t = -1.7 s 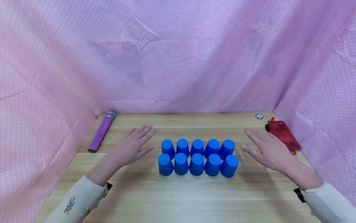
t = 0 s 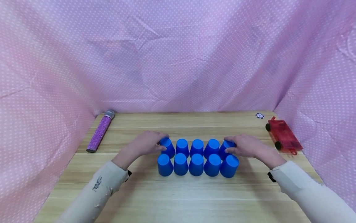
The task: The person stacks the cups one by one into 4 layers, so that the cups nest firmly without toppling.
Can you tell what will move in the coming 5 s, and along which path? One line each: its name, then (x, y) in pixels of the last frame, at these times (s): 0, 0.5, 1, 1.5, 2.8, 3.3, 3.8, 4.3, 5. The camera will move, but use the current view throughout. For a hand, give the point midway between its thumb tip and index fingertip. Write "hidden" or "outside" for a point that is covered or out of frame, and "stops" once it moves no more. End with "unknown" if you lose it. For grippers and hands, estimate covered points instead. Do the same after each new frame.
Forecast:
blue plastic cup: (167, 147) (170, 132) (186, 127) (194, 129) stops
left hand: (166, 144) (169, 128) (186, 123) (195, 125) (186, 126) (184, 145) (184, 147) (184, 148) (183, 150)

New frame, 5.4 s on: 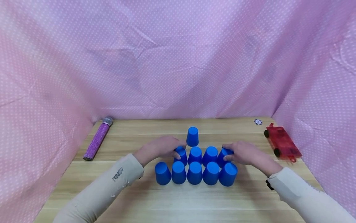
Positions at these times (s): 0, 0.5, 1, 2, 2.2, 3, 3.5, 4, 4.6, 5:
blue plastic cup: (225, 156) (225, 156) (225, 156) (224, 156) (225, 156) (226, 156) (225, 155) (225, 154) (217, 139) (208, 136)
right hand: (223, 155) (223, 155) (223, 155) (223, 155) (223, 155) (223, 155) (223, 155) (224, 153) (215, 134) (207, 132)

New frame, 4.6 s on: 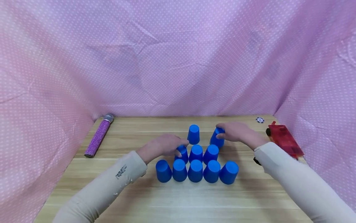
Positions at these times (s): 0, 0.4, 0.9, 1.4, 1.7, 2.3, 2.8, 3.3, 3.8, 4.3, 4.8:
blue plastic cup: (218, 138) (210, 135) stops
right hand: (216, 132) (208, 130) (205, 129) (204, 130) (204, 130) (204, 130) (204, 130) (214, 129) (211, 149) (208, 152) (209, 152)

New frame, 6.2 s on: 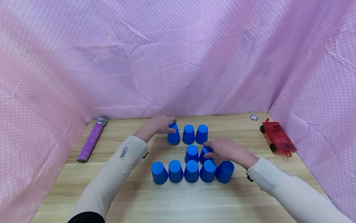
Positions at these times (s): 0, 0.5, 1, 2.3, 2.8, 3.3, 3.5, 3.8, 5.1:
left hand: (174, 129) (175, 131) (176, 130) (177, 129) (189, 144) (196, 153) stops

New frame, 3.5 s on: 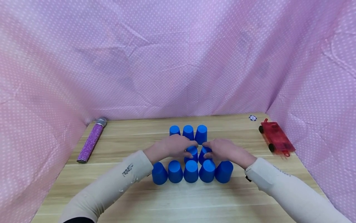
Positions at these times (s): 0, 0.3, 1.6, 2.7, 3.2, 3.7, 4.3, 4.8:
blue plastic cup: (205, 154) (206, 154) (211, 150) (215, 136) stops
right hand: (203, 152) (203, 152) (208, 146) (213, 131) (212, 130) (212, 130) (217, 128) (223, 161)

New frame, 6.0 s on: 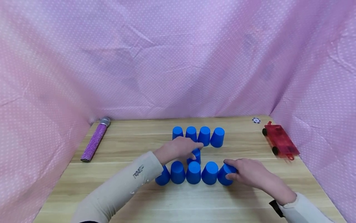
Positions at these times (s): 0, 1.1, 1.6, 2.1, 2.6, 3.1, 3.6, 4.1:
blue plastic cup: (194, 155) (181, 128) (183, 123) stops
left hand: (199, 158) (183, 125) (184, 119) (187, 119) (186, 119) (186, 117) (174, 132) (163, 168)

